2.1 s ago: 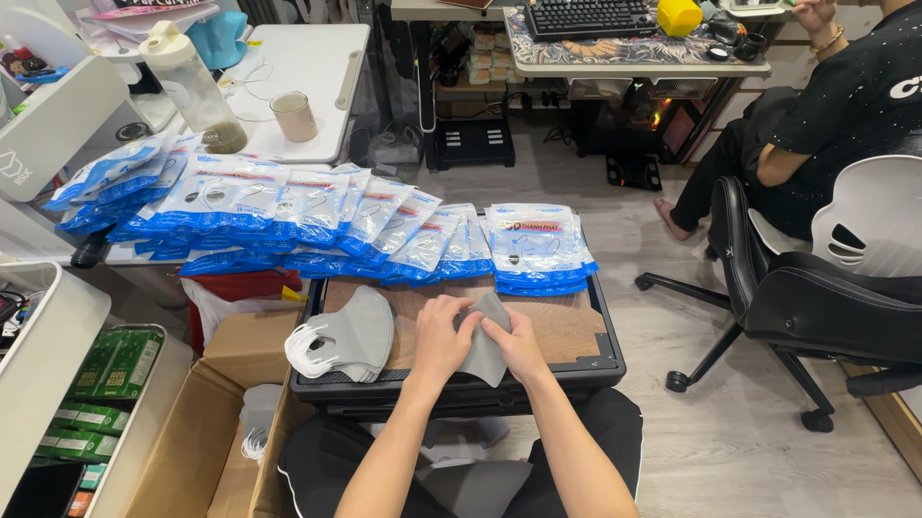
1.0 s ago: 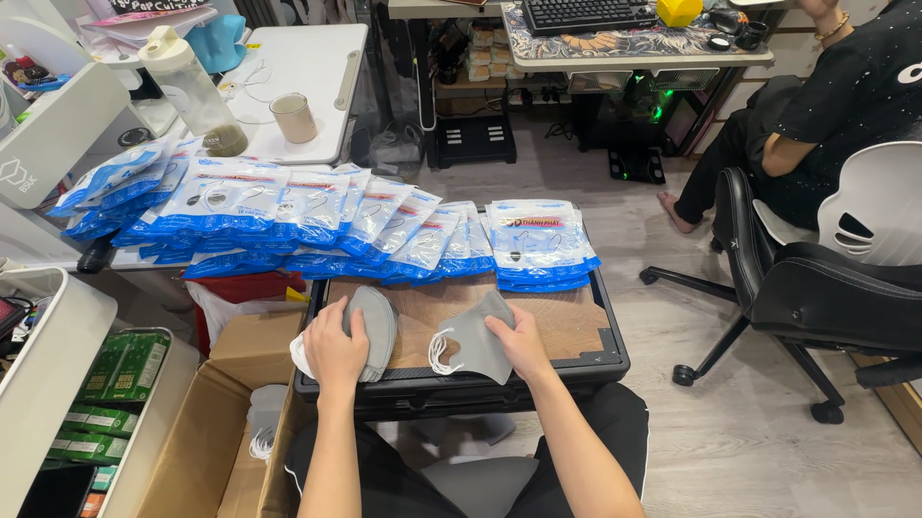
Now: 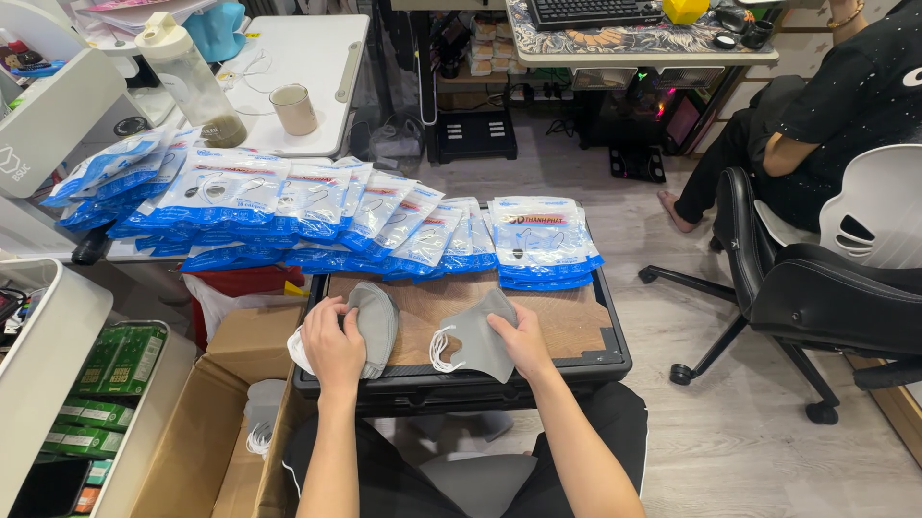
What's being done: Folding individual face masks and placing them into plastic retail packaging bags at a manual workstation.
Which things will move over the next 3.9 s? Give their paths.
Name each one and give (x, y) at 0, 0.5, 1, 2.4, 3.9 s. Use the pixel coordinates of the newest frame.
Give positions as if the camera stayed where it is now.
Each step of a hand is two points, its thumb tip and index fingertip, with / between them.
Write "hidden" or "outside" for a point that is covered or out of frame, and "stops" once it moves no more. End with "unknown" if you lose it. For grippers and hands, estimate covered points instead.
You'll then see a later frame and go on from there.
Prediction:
grey face mask: (372, 325) (371, 326) (369, 329) (496, 335) hidden
left hand: (355, 308)/(348, 314) (347, 308)/(345, 309) (345, 309)/(350, 308) (482, 309)/(478, 306) (361, 305)/(362, 304)
right hand: (490, 318)/(484, 307) (490, 317)/(485, 307) (490, 317)/(485, 307) (512, 300)/(488, 303) (490, 318)/(486, 304)

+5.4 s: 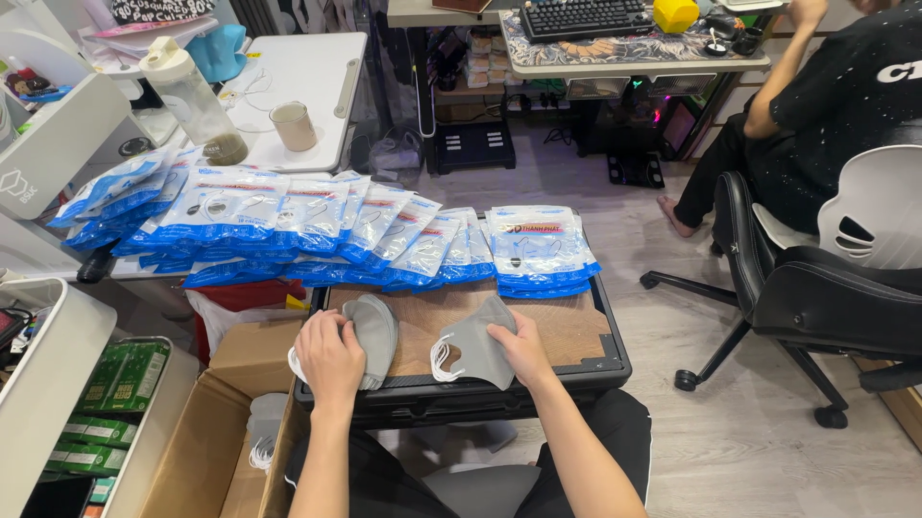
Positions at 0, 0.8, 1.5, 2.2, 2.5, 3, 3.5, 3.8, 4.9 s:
bunch of grey face masks: (478, 344) (498, 336) (494, 341) (492, 342) (488, 344) (479, 342) stops
grey face mask: (370, 337) (466, 342) (494, 341) hidden hidden hidden hidden hidden hidden
left hand: (348, 322)/(343, 326) (446, 315)/(450, 305) (479, 315)/(478, 313) (482, 316)/(469, 317) (480, 318)/(466, 322) (391, 315)/(377, 330) (363, 326)/(353, 314) (364, 327)/(349, 312) (364, 328)/(352, 320)

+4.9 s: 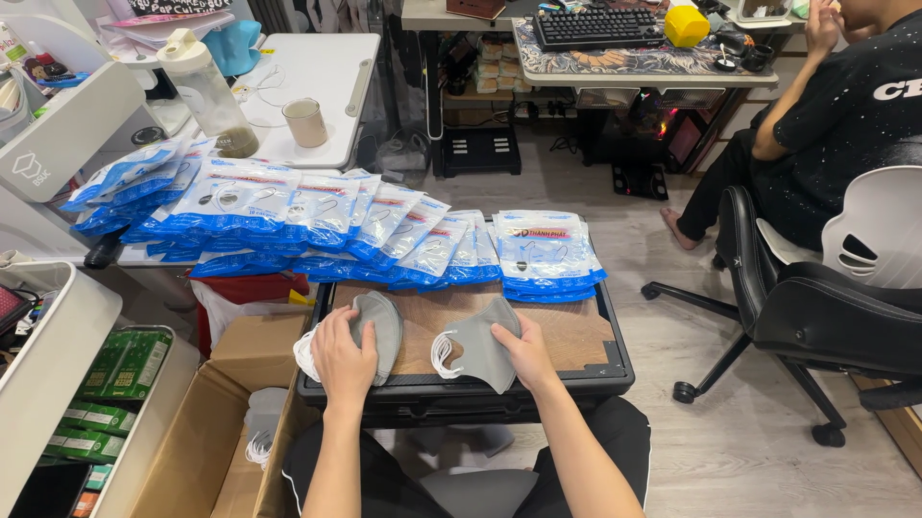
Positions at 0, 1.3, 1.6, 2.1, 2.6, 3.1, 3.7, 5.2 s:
bunch of grey face masks: (481, 344) (504, 335) (499, 343) (496, 343) (493, 346) (483, 344) stops
grey face mask: (376, 334) (474, 339) (489, 344) (496, 343) hidden hidden hidden hidden
grey face mask: hidden (362, 334) (362, 334) (362, 334) (362, 334) (362, 334) (379, 333) (388, 331)
left hand: (369, 324)/(356, 316) (467, 312)/(465, 303) (486, 316)/(483, 308) (493, 316)/(485, 311) (488, 319)/(480, 315) (435, 310)/(430, 302) (374, 319)/(362, 307) (374, 320)/(373, 321)

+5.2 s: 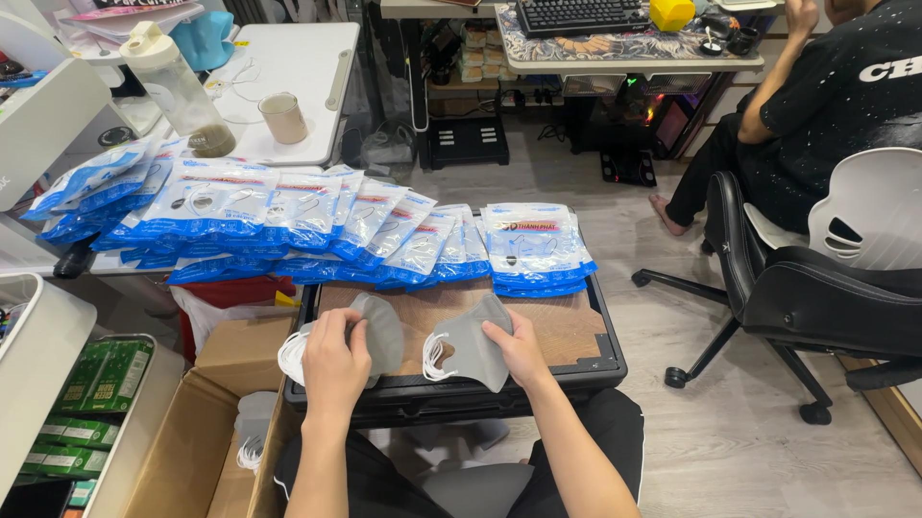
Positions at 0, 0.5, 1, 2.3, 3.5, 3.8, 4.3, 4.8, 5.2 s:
bunch of grey face masks: (473, 342) (495, 336) (491, 342) (471, 342) stops
grey face mask: (375, 334) (473, 342) (491, 342) hidden hidden hidden hidden hidden hidden
left hand: (360, 323)/(359, 324) (467, 320)/(460, 308) (483, 318)/(479, 309) (357, 321)/(352, 312) (360, 323)/(348, 311) (362, 323)/(351, 313) (361, 323)/(353, 321) (357, 321)/(351, 324) (361, 326)/(336, 304)
right hand: (481, 323)/(479, 312) (482, 320)/(477, 310) (505, 308)/(482, 306) (481, 323)/(478, 313) stops

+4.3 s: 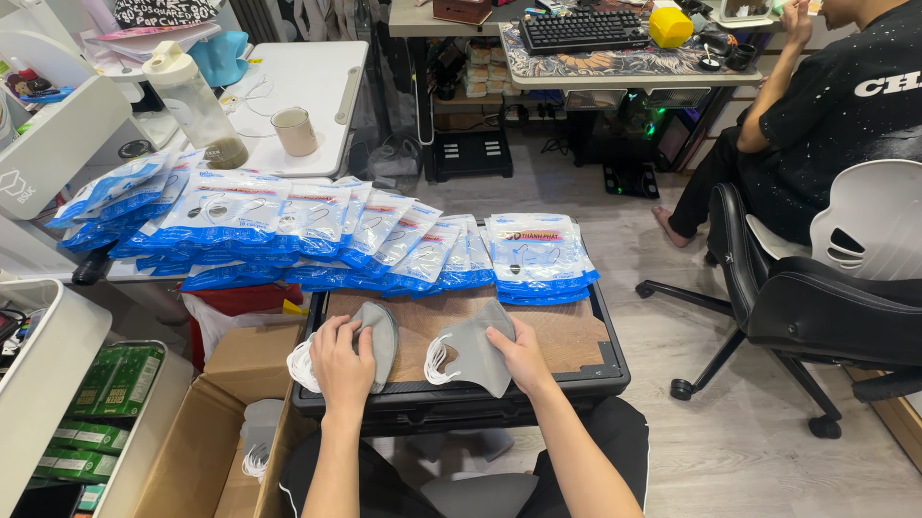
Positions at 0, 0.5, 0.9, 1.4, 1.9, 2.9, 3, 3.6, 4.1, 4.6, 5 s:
grey face mask: (375, 342) (375, 341) (371, 340) (449, 345) (492, 349) hidden hidden hidden hidden hidden hidden
grey face mask: hidden hidden hidden (354, 344) (354, 344) (354, 344) (354, 344) (374, 344) stops
left hand: (367, 329)/(359, 327) (363, 327)/(358, 329) (367, 331)/(344, 310) (431, 318)/(431, 313) (481, 325)/(477, 323) (439, 320)/(437, 319) (408, 315)/(408, 314) (368, 328)/(357, 320) (367, 330)/(353, 320) (365, 331)/(351, 324) (360, 333)/(356, 336)
right hand: (485, 330)/(482, 318) (484, 329)/(482, 318) (486, 330)/(482, 319) (485, 328)/(481, 317) (503, 319)/(487, 318) (486, 333)/(484, 318) stops

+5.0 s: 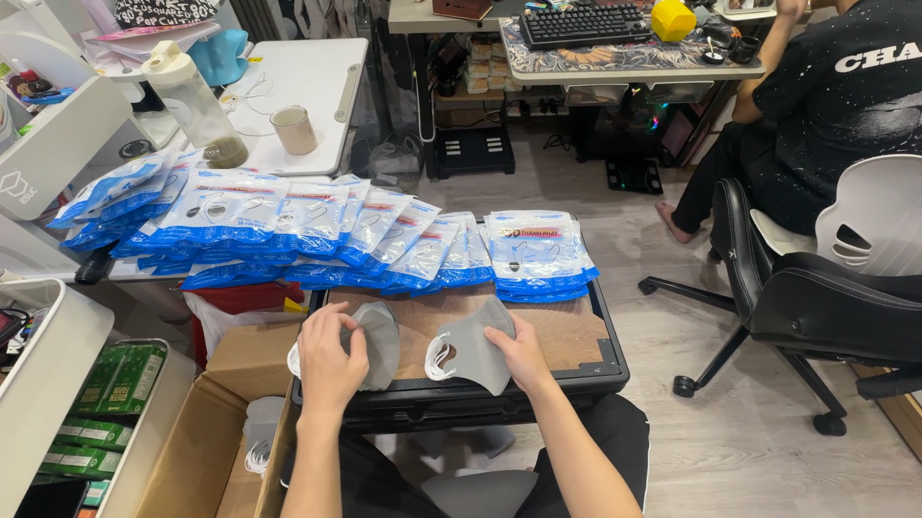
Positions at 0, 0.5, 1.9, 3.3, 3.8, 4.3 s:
grey face mask: (375, 342) (451, 346) (485, 346) hidden hidden hidden
left hand: (358, 330)/(354, 333) (432, 329)/(429, 316) (476, 323)/(471, 316) (461, 333)/(454, 318) stops

